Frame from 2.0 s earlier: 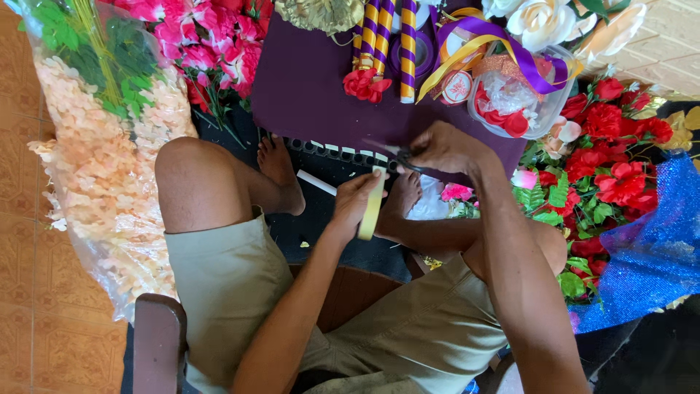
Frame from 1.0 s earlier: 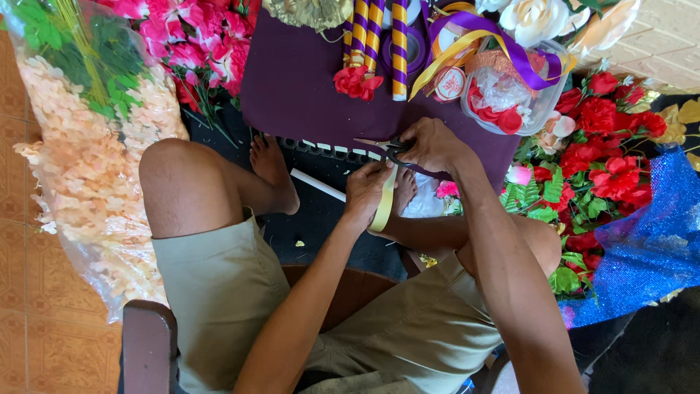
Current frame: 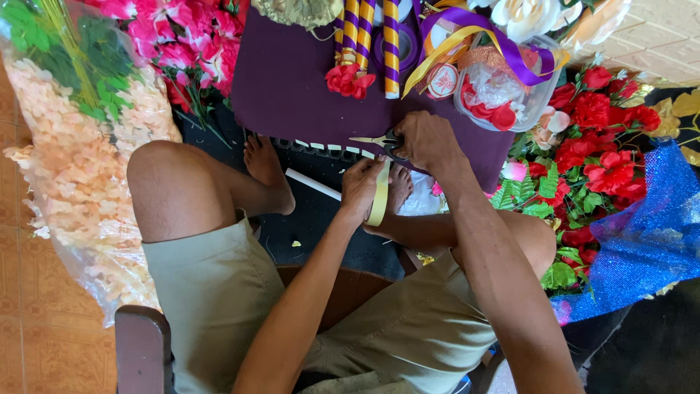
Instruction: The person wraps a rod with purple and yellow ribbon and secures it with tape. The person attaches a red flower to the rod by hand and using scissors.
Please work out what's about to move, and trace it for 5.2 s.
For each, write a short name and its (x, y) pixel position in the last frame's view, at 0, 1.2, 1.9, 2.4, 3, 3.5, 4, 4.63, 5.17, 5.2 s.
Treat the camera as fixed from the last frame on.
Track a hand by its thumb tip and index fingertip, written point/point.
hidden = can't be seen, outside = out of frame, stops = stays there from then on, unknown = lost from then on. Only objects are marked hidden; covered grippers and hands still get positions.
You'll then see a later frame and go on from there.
yellowish tape roll: (378, 199) (377, 204) (368, 212) (385, 207) stops
black-handled scissors: (386, 141) (413, 173) (410, 175) (400, 154) (399, 153) (397, 151) (400, 147) (434, 177) stops
left hand: (389, 158)/(389, 165) (396, 168)/(394, 170) (386, 181)/(384, 182) (409, 173)/(405, 175) (406, 170)/(399, 167) (402, 168)/(400, 165) (404, 166)/(400, 164) (407, 174)/(404, 176) stops
right hand: (395, 151)/(399, 141) (424, 176)/(426, 182) (416, 181)/(426, 192) (403, 163)/(404, 156) (401, 162)/(403, 154) (401, 162)/(406, 156) (408, 158)/(411, 147) (444, 184)/(452, 190) (440, 193)/(446, 196) (439, 192)/(445, 196)

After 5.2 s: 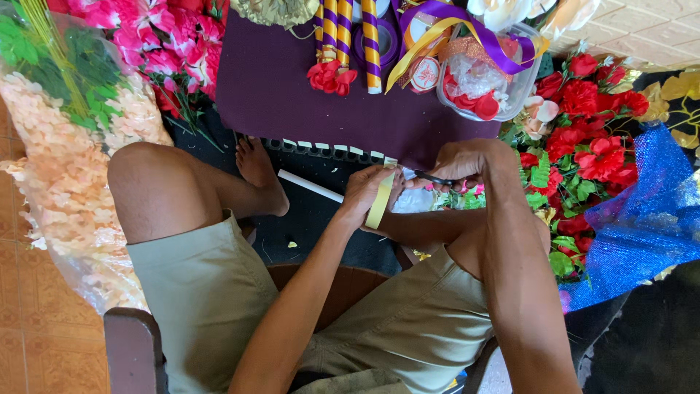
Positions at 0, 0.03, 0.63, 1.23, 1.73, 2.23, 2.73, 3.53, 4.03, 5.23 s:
black-handled scissors: (422, 176) (422, 175) (420, 173) (403, 153) (399, 155) (396, 153) (397, 152) (402, 146) (430, 164) (433, 179)
left hand: (397, 168)/(396, 170) (398, 168)/(397, 170) (397, 173)/(395, 174) (417, 177)/(412, 177) (414, 174)/(408, 175) (409, 170)/(403, 166) (412, 168)/(407, 166) (405, 166)/(402, 167) (403, 170)/(401, 174) (406, 176)/(404, 179)
right hand: (429, 185)/(435, 189) (428, 185)/(434, 188) (421, 176)/(430, 182) (404, 164)/(404, 154) (407, 165)/(407, 158) (407, 163)/(412, 156) (402, 162)/(409, 154) (410, 155)/(413, 146) (436, 176)/(452, 185) (421, 188)/(449, 195)

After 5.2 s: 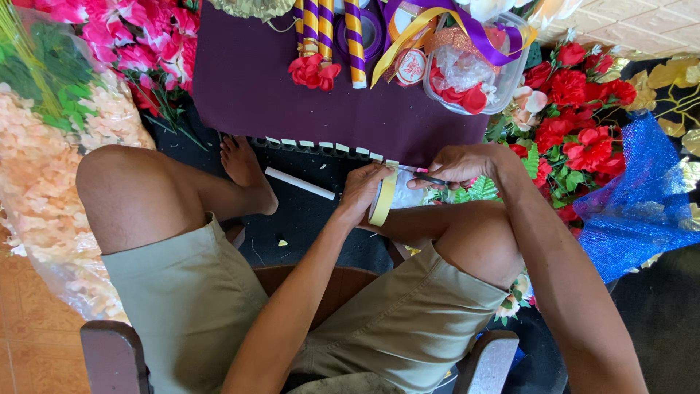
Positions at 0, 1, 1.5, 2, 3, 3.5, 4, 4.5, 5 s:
yellowish tape roll: (382, 199) (376, 210) (392, 205) (393, 207) (393, 210) (394, 205) stops
black-handled scissors: (422, 175) (427, 190) (409, 151) (407, 156) (408, 149) (406, 150) (405, 149) (407, 147) (430, 160)
left hand: (396, 172)/(393, 175) (392, 187)/(390, 188) (413, 177)/(409, 178) (408, 174)/(406, 175) (414, 172)/(411, 170) (407, 167)/(404, 161) (408, 161)/(404, 166) stops
right hand: (410, 184)/(438, 190) (416, 202)/(439, 204) (406, 172)/(411, 160) (403, 178)/(409, 164) (411, 161)/(411, 145) (411, 162)/(409, 145) (410, 162)/(407, 145) (419, 160)/(418, 141) (431, 179)/(442, 181)

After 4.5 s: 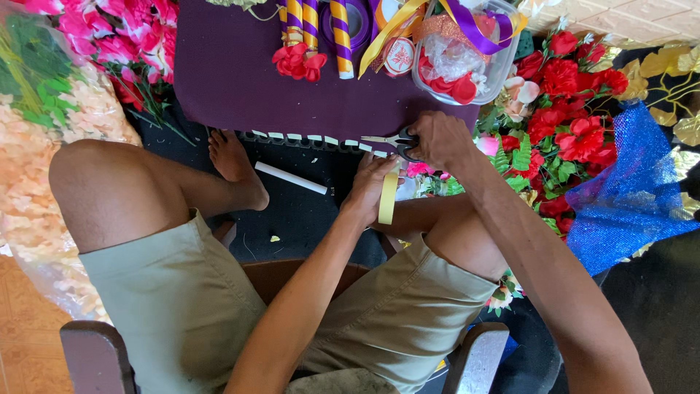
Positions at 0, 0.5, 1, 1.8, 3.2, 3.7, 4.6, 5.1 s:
yellowish tape roll: (387, 198) (388, 199) (385, 200) (386, 201) (306, 171) (238, 70) (220, 56) (220, 56)
black-handled scissors: (398, 140) (421, 154) (432, 180) (421, 171) (424, 138) (421, 124) (426, 118) (426, 118)
purple and yellow striped rod: (340, 28) (340, 28) (340, 28) (340, 28) (340, 28) (340, 28) (342, 13) (333, 71)
left hand: (398, 153)/(394, 158) (400, 156)/(398, 160) (398, 158)/(396, 160) (399, 165)/(396, 168) (313, 134)/(318, 141) (209, 34)/(205, 37) (191, 25)/(200, 27) (299, 65)/(309, 85)
right hand: (410, 153)/(409, 134) (422, 173)/(433, 174) (415, 193)/(448, 198) (425, 180)/(439, 189) (429, 150)/(438, 143) (443, 130)/(446, 142) (343, 71)/(356, 76) (349, 141)/(347, 142)

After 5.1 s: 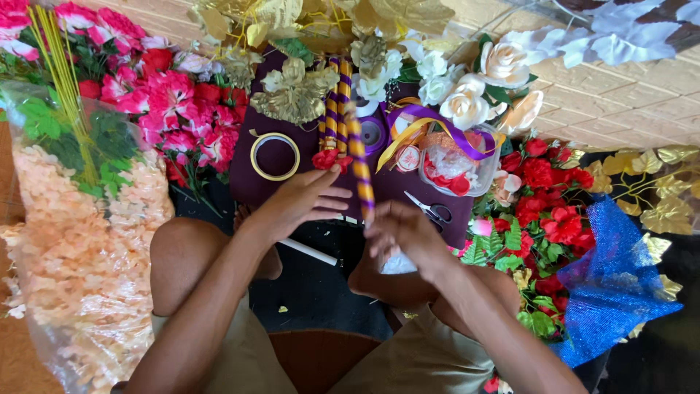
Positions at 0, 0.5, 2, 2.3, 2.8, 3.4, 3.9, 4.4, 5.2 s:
purple and yellow striped rod: (360, 166) (311, 188) (312, 147) (329, 145) (328, 223) (325, 209) (322, 211) (318, 208) (287, 199)
short red and gold ribbon piece: hidden hidden (360, 184) (360, 194) (360, 211) (371, 152) (371, 173) (374, 182) (339, 152)
left hand: (341, 165)/(341, 176) (315, 139)/(331, 161) (276, 130)/(293, 137) (307, 135)/(317, 134) (366, 166)/(358, 230) (348, 152)/(352, 178) (355, 158)/(353, 180) (364, 157)/(356, 178) (314, 137)/(313, 169)
right hand: (372, 221)/(369, 221) (397, 177)/(400, 161) (363, 172)/(355, 160) (392, 150)/(383, 156) (364, 195)/(360, 187) (371, 164)/(374, 161) (365, 172)/(370, 167) (365, 162)/(363, 153) (383, 192)/(379, 198)

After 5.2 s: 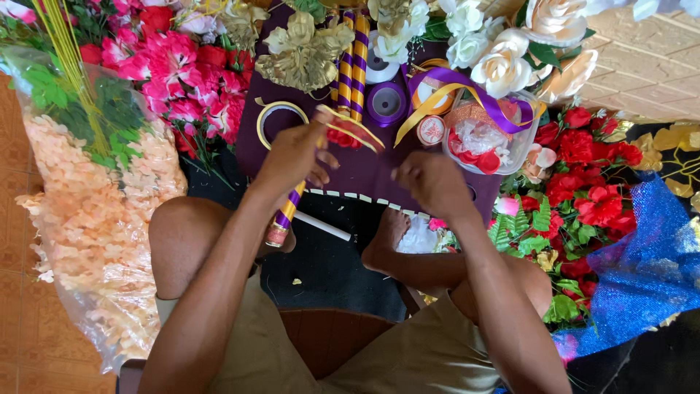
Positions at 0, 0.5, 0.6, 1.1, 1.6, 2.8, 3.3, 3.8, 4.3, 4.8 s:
purple and yellow striped rod: (299, 178) (283, 191) (283, 193) (290, 194) (290, 195) (315, 194) (313, 196) (315, 196) (320, 196) (327, 197)
short red and gold ribbon piece: (354, 129) (319, 145) (318, 146) (323, 151) (322, 151) (358, 184) (355, 186) (358, 189) (369, 186) (380, 193)
left hand: (326, 112)/(326, 148) (302, 133)/(304, 162) (298, 135)/(303, 163) (301, 144)/(301, 146) (299, 140)/(298, 165) (351, 176)/(342, 160) (352, 176)/(344, 162) (351, 177)/(343, 159) (354, 174)/(351, 176) (366, 175)/(365, 183)
right hand: (402, 173)/(397, 179) (316, 202)/(313, 203) (311, 197)/(308, 197) (315, 193)/(317, 199) (312, 186)/(310, 186) (365, 176)/(364, 168) (354, 176)/(357, 175) (356, 180)/(358, 175) (369, 172)/(363, 167) (371, 177)/(365, 161)

